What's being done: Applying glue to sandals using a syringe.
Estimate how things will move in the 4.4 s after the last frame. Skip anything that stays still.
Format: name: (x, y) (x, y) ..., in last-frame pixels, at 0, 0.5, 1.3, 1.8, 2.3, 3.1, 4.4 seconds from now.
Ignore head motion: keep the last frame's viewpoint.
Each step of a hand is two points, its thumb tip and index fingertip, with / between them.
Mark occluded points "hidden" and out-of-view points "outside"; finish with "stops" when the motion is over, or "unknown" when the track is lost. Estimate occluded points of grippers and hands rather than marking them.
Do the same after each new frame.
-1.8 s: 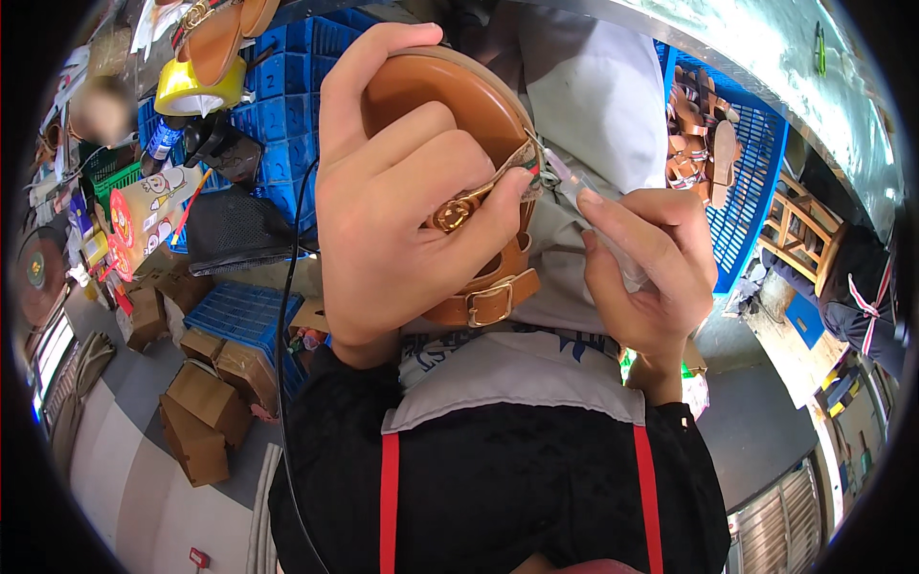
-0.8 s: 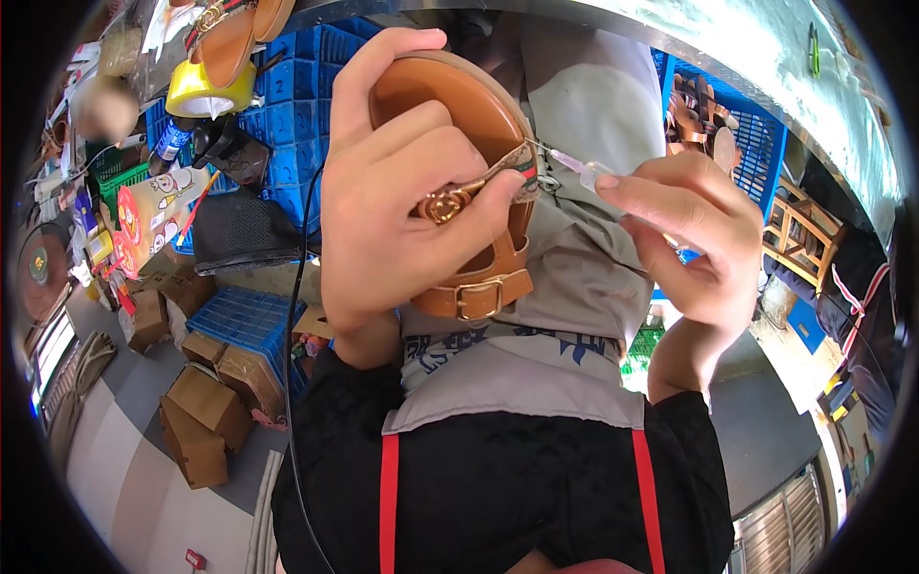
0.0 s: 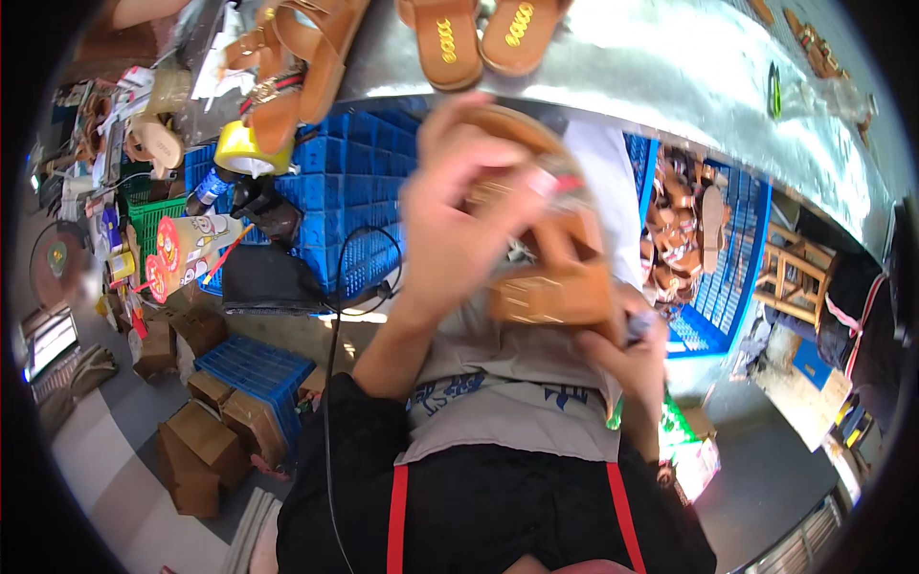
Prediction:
clear glue syringe: (638, 326) (618, 330) (582, 338) (635, 290) (609, 288) (595, 292) (630, 289)
tan sandal with striped strap: (538, 222) (683, 253) hidden hidden hidden hidden hidden
tan sandal with striped strap: (523, 29) (523, 29) (530, 242) (528, 283) (539, 296) (554, 294) (550, 300)
left hand: (536, 181)/(516, 184) (509, 66)/(495, 18) (513, 196)/(458, 73) (542, 240)/(500, 133) (538, 244)/(534, 168) (533, 252)/(528, 175) (532, 253)/(518, 157)
right hand: (577, 344)/(596, 296) (696, 277)/(699, 272) (547, 330)/(558, 278) (614, 316)/(621, 264) (593, 312)/(612, 270) (594, 312)/(600, 286) (651, 321)/(638, 282)

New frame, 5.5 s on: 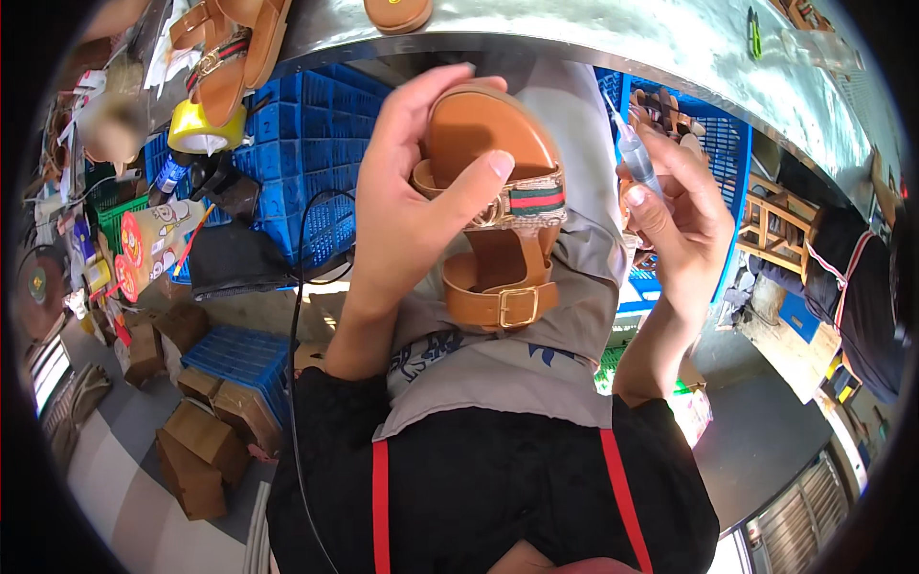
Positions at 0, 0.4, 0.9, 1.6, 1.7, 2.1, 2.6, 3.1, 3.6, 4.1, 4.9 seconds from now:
clear glue syringe: (638, 161) (624, 168) (578, 268) (606, 262) (623, 256) (638, 203) (571, 233) (549, 253) (549, 254) (552, 252) (560, 258)
tan sandal with striped strap: (495, 208) (485, 207) (431, 222) (458, 214) (467, 211) (473, 264) (448, 282) (448, 275) stops
left hand: (500, 159)/(455, 65) (455, 124)/(442, 76) (364, 149)/(364, 129) (348, 154)/(330, 135) (332, 157)/(324, 126) (387, 157)/(487, 185) (471, 252)/(527, 218) (460, 248)/(517, 210) (461, 250)/(510, 206) (462, 252)/(508, 205) (453, 254)/(503, 205)
right hand: (626, 197)/(644, 135) (602, 210)/(625, 142) (570, 305)/(575, 249) (574, 291)/(586, 246) (599, 278)/(602, 242) (607, 223)/(611, 207) (583, 243)/(561, 218) (555, 282)/(551, 237) (557, 276)/(553, 232) (558, 275)/(551, 237) (560, 287)/(562, 242)

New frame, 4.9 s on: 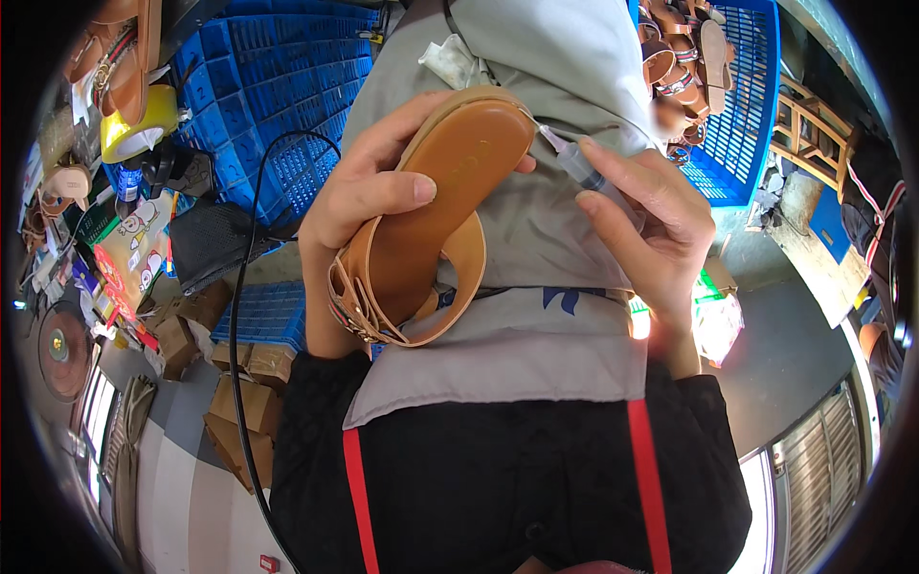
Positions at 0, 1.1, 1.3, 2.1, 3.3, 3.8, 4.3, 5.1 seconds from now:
clear glue syringe: (586, 169) (576, 168) (576, 168) (588, 161) (610, 161) (615, 157) stops
tan sandal with striped strap: (424, 215) (422, 217) (420, 217) (424, 215) (439, 219) stops
left hand: (430, 187)/(498, 104) (426, 191)/(493, 107) (420, 189)/(487, 106) (438, 189)/(501, 105) (467, 207)/(527, 125) (478, 207)/(526, 126) (478, 209)/(528, 131) unknown
right hand: (588, 205)/(587, 148) (584, 205)/(578, 147) (586, 204)/(575, 150) (595, 199)/(592, 137) (627, 189)/(607, 132) (643, 191)/(615, 133) (639, 188)/(620, 139) (634, 180)/(614, 139)

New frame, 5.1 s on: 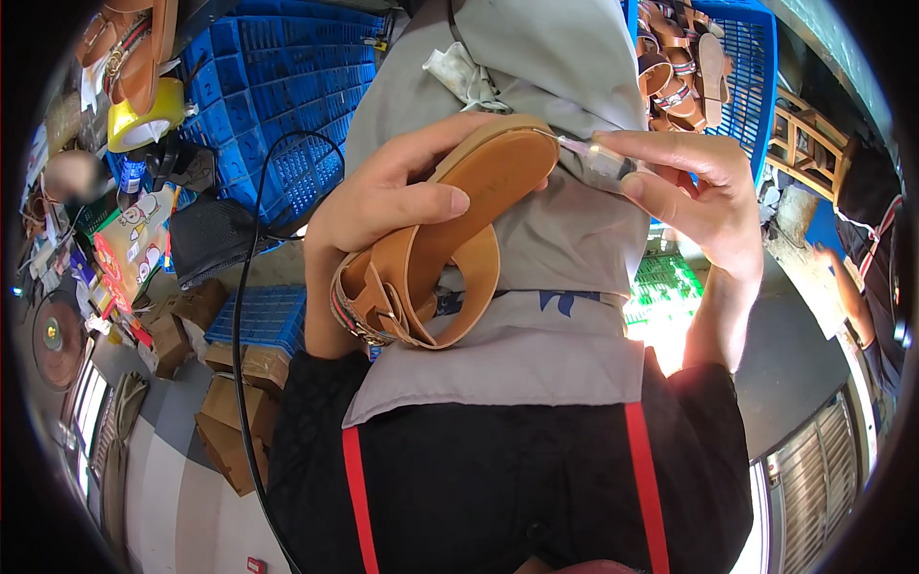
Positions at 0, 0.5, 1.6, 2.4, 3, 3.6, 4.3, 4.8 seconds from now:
clear glue syringe: (609, 161) (613, 162) (791, 284) (749, 88) hidden hidden hidden hidden
tan sandal with striped strap: (433, 229) (431, 228) (505, 122) (388, 77) stops
right hand: (627, 185)/(608, 144) (632, 191)/(613, 147) (795, 301)/(794, 262) (773, 108)/(729, 22) unknown

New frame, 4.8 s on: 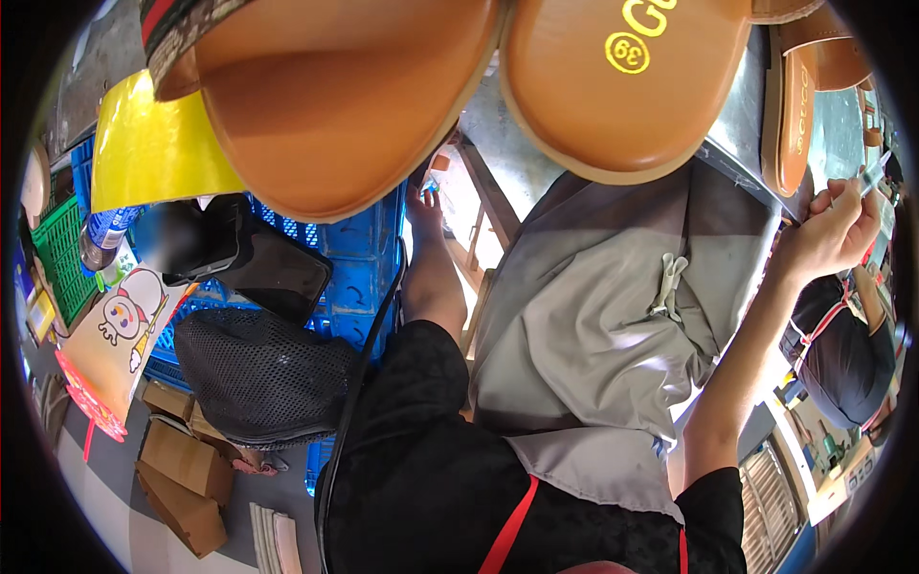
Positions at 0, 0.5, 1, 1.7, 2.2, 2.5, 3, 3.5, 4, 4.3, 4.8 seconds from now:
clear glue syringe: (869, 178) (864, 181) (866, 171) (857, 173) (854, 171) (859, 178) (847, 162) (753, 338) (706, 390) (701, 361) (764, 386)
tan sandal with striped strap: (428, 162) (453, 148) (441, 132) hidden hidden hidden (747, 400) (766, 485) (798, 420) (788, 401) (758, 398)
left hand: (409, 187)/(410, 186) (433, 183)/(430, 187) (450, 182)/(425, 162) (458, 129)/(453, 116) (442, 124)/(435, 111) (446, 155)/(437, 140) (490, 236)/(471, 214) (567, 429)/(521, 306) (691, 315)/(672, 178) (675, 285)/(641, 168) (727, 372)/(752, 303)
right hand: (852, 182)/(848, 181) (849, 182)/(849, 180) (849, 178)/(850, 172) (845, 176)/(848, 170) (841, 171)/(847, 165) (845, 179)/(851, 173) (833, 174)/(838, 155) (734, 351)/(717, 322) (674, 379)/(687, 364) (679, 351)/(679, 331) (747, 378)/(748, 354)

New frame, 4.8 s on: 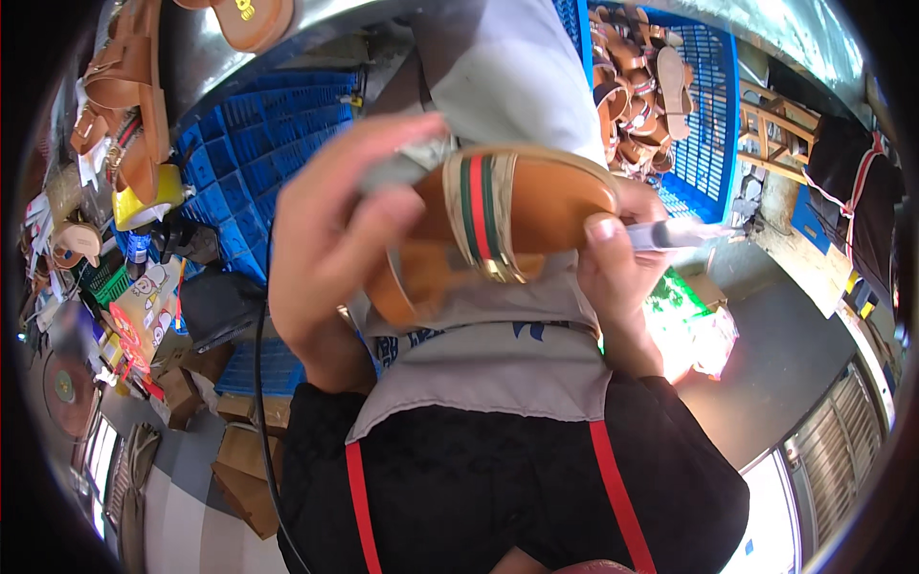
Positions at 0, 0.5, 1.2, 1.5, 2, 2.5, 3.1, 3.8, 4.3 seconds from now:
clear glue syringe: (663, 235) (566, 93) (559, 158) (544, 162) (546, 184) (547, 186) (561, 199) (570, 206) (620, 157)
tan sandal with striped strap: (481, 222) (434, 162) (416, 180) (423, 188) (432, 198) (433, 201) (433, 204) (432, 203) (438, 194)
left hand: (422, 200)/(420, 105) (403, 93)/(374, 22) (430, 150)/(389, 155) (431, 164)/(387, 175) (437, 180)/(393, 192) (441, 180)/(395, 193) (443, 180)/(398, 194) (439, 179)/(397, 194) (453, 177)/(415, 180)
right hand: (595, 223)/(588, 186) (556, 85)/(494, 68) (558, 173)/(524, 121) (554, 205)/(549, 139) (548, 215)/(551, 160) (553, 209)/(553, 166) (566, 214)/(562, 172) (580, 225)/(576, 183) (651, 181)/(614, 138)

